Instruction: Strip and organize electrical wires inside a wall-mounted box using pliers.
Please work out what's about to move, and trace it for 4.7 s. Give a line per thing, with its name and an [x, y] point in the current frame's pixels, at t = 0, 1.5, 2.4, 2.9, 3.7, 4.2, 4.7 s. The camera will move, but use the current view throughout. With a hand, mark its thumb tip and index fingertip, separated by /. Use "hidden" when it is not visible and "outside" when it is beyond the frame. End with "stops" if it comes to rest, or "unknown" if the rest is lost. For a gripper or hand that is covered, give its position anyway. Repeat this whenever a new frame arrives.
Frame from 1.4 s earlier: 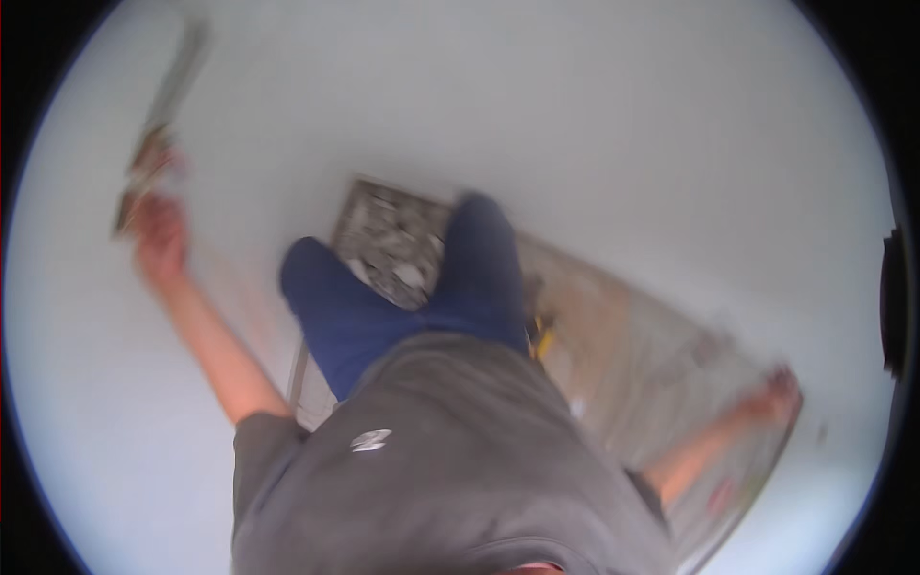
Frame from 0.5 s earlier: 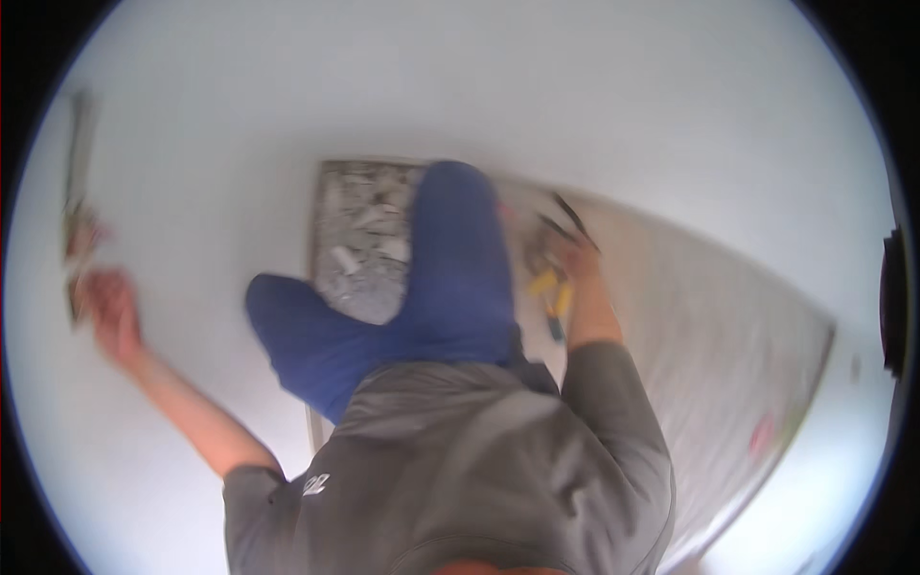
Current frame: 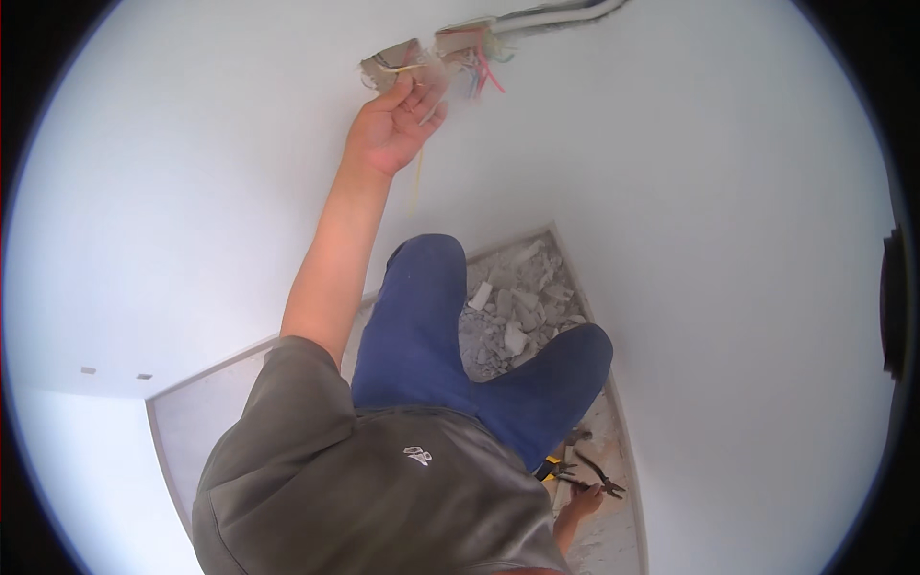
black pliers with red collars: [598, 482] [521, 121] [483, 158] [522, 126] [461, 142] [521, 151] [514, 133]
bunch of colored electrical wires: [408, 73] [442, 72] stops
left hand: [404, 75]/[416, 68] [430, 76]/[452, 73] [429, 77]/[448, 74] [435, 77]/[453, 77] stops
right hand: [594, 478]/[591, 482] [509, 144]/[530, 151] [470, 164]/[472, 160] [532, 141]/[541, 127] [467, 144]/[457, 176] [514, 169]/[523, 165] [515, 148]/[535, 144]

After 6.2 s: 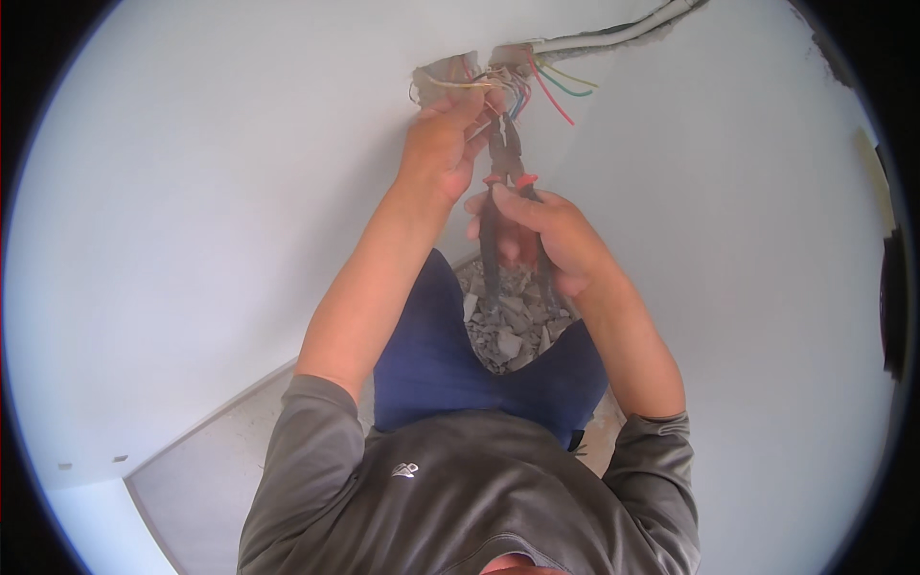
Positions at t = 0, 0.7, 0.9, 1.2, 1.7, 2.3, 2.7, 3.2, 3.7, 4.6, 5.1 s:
black pliers with red collars: [510, 184] [522, 167] [549, 156] [537, 133] [515, 186] [517, 168] [515, 166] [514, 180] [506, 168] [522, 160] [523, 148]
right hand: [499, 183]/[475, 209] [505, 168]/[495, 203] [528, 192]/[540, 211] [560, 164]/[575, 163] [503, 189]/[486, 202] [520, 165]/[482, 191] [520, 157]/[482, 186] [500, 189]/[489, 190] [484, 177]/[488, 180] [519, 156]/[503, 179] [514, 150]/[502, 186]

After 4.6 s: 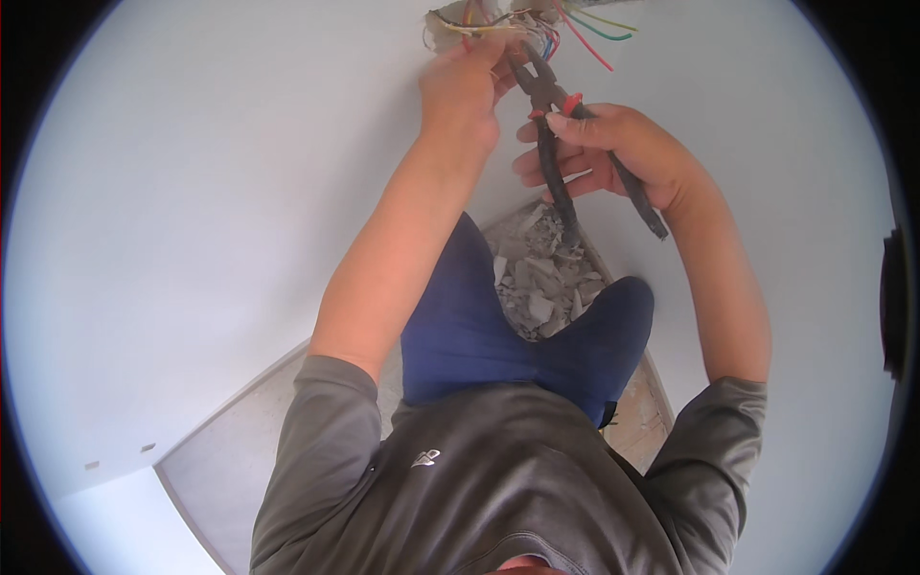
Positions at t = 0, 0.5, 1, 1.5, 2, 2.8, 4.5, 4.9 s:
black pliers with red collars: [556, 111] [557, 97] [547, 112] [546, 104] [554, 131] [545, 116] [553, 132] [541, 131]
bunch of colored electrical wires: [489, 30] [486, 30] [482, 29] [477, 31] [507, 43] [490, 32] [495, 42] [488, 37]
left hand: [497, 35]/[507, 37] [495, 33]/[510, 37] [491, 38]/[504, 37] [486, 35]/[502, 38] [511, 48]/[527, 48] [493, 31]/[507, 33] [490, 47]/[521, 49] [484, 41]/[503, 37]
right hand: [555, 105]/[535, 133] [549, 99]/[536, 140] [541, 109]/[526, 139] [531, 106]/[526, 144] [545, 136]/[533, 149] [525, 125]/[530, 132] [562, 129]/[531, 152] [533, 130]/[518, 152]

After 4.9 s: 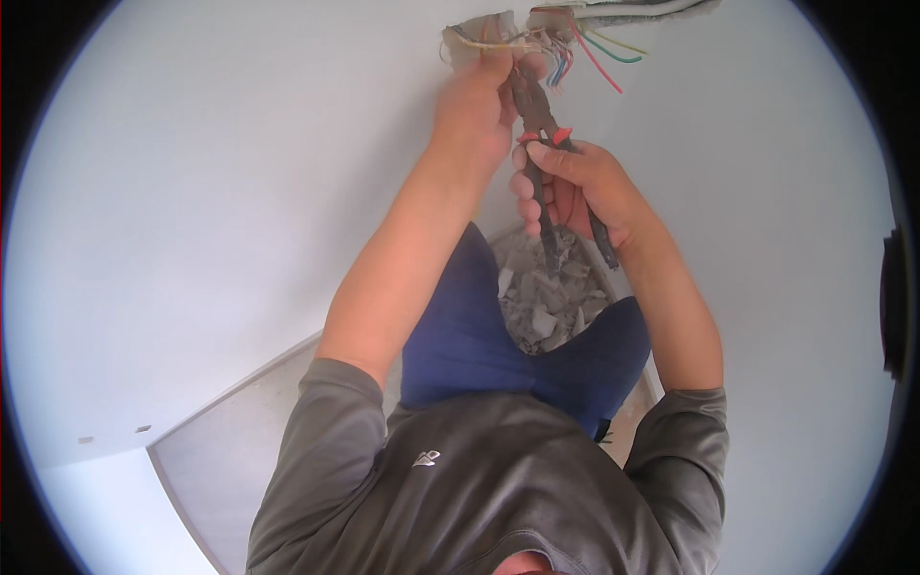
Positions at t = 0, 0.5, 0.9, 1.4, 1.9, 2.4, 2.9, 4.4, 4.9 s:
black pliers with red collars: [546, 139] [571, 125] [572, 119] [559, 123] [563, 127] [577, 139] [575, 120] [565, 122] [593, 141]
left hand: [496, 50]/[515, 46] [502, 54]/[518, 51] [499, 46]/[517, 45] [496, 45]/[517, 43] [499, 46]/[516, 44] [503, 48]/[522, 46] [505, 45]/[524, 41] [497, 45]/[516, 40] [480, 60]/[506, 64]
right hand: [537, 138]/[523, 160] [566, 135]/[583, 129] [560, 129]/[576, 129] [546, 129]/[538, 141] [552, 134]/[556, 160] [561, 155]/[570, 143] [571, 133]/[588, 122] [555, 131]/[572, 134] [578, 145]/[559, 141]

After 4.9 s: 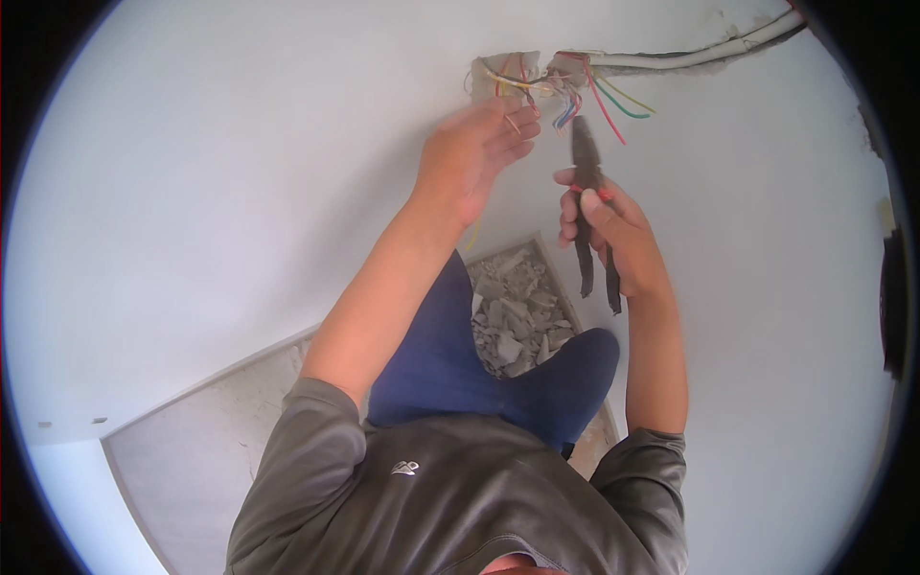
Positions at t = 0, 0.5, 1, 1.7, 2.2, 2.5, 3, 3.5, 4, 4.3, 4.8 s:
black pliers with red collars: [591, 191] [616, 143] [595, 106] [586, 124] [556, 142] [558, 146] [558, 149] [554, 156] [553, 171] [530, 176] [555, 177]
left hand: [499, 100]/[520, 105] [502, 107]/[516, 111] [507, 83]/[526, 94] [498, 78]/[517, 93] [472, 101]/[497, 106] [477, 112]/[495, 111] [515, 137]/[524, 129] [507, 116]/[518, 120] [503, 107]/[521, 114] [499, 110]/[521, 119] [501, 113]/[517, 120]
right hand: [578, 195]/[558, 186] [596, 103]/[582, 101] [563, 75]/[566, 81] [558, 84]/[554, 92] [525, 124]/[535, 137] [529, 120]/[539, 133] [537, 127]/[547, 136] [528, 132]/[531, 139] [524, 145]/[523, 142] [515, 143]/[505, 147] [537, 165]/[542, 137]

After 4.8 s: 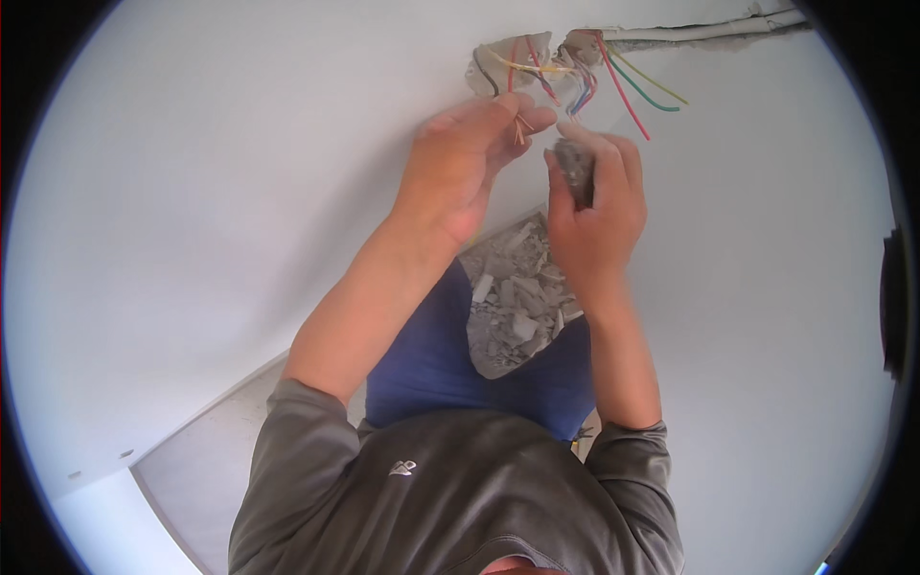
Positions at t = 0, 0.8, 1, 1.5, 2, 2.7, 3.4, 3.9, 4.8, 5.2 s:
black pliers with red collars: [575, 172] [566, 153] [549, 168] [557, 140] [538, 158] [554, 175] [566, 212] [563, 290] [590, 179] [612, 192]
right hand: [552, 158]/[558, 126] [539, 118]/[536, 129] [549, 133]/[547, 109] [525, 128]/[530, 124] [538, 135]/[530, 109] [542, 145]/[545, 115] [543, 166]/[528, 183] [550, 319]/[532, 313] [600, 217]/[593, 233] [605, 237]/[595, 189]

